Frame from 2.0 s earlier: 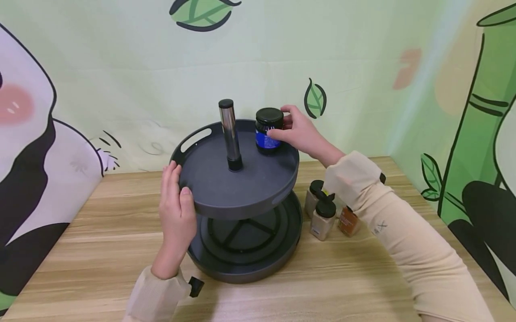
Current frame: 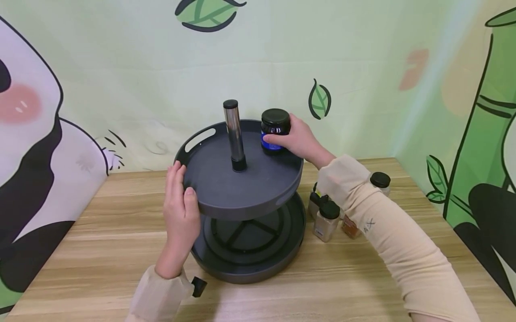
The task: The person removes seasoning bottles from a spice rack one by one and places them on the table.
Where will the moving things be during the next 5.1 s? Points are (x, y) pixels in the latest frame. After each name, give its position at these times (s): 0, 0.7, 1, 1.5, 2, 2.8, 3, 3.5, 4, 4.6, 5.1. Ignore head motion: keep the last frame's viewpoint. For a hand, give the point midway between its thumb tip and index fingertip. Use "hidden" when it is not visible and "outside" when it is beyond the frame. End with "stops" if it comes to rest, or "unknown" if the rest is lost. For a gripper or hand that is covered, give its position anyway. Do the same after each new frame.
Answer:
dark jar with blue label and black lid: (274, 131) (279, 126) (282, 123) (286, 122) (293, 117) (312, 119) (318, 124) (330, 135) (339, 141) (349, 152) (357, 160)
right hand: (266, 130) (270, 125) (272, 123) (277, 122) (283, 117) (300, 118) (306, 122) (317, 131) (324, 138) (332, 148) (340, 155)

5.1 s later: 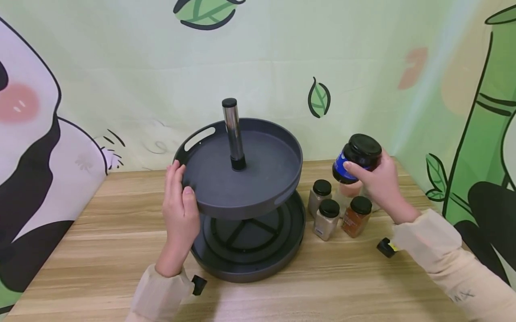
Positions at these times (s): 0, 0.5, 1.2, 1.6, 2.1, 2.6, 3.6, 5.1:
dark jar with blue label and black lid: (356, 159) (365, 165) (378, 171) (384, 178) (393, 184) (393, 192) (390, 204) (386, 211)
right hand: (340, 154) (347, 160) (359, 165) (364, 170) (375, 178) (375, 185) (373, 196) (371, 203)

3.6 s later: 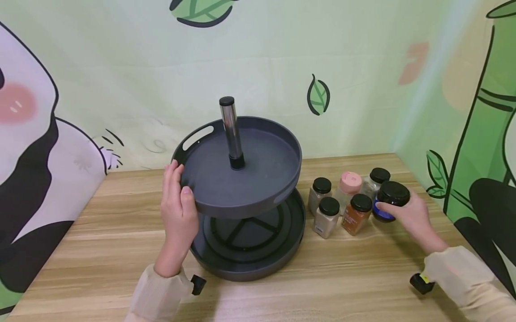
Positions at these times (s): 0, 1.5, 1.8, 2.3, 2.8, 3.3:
right hand: (373, 193) (371, 201) (371, 201) (371, 202) (377, 198) (395, 181)

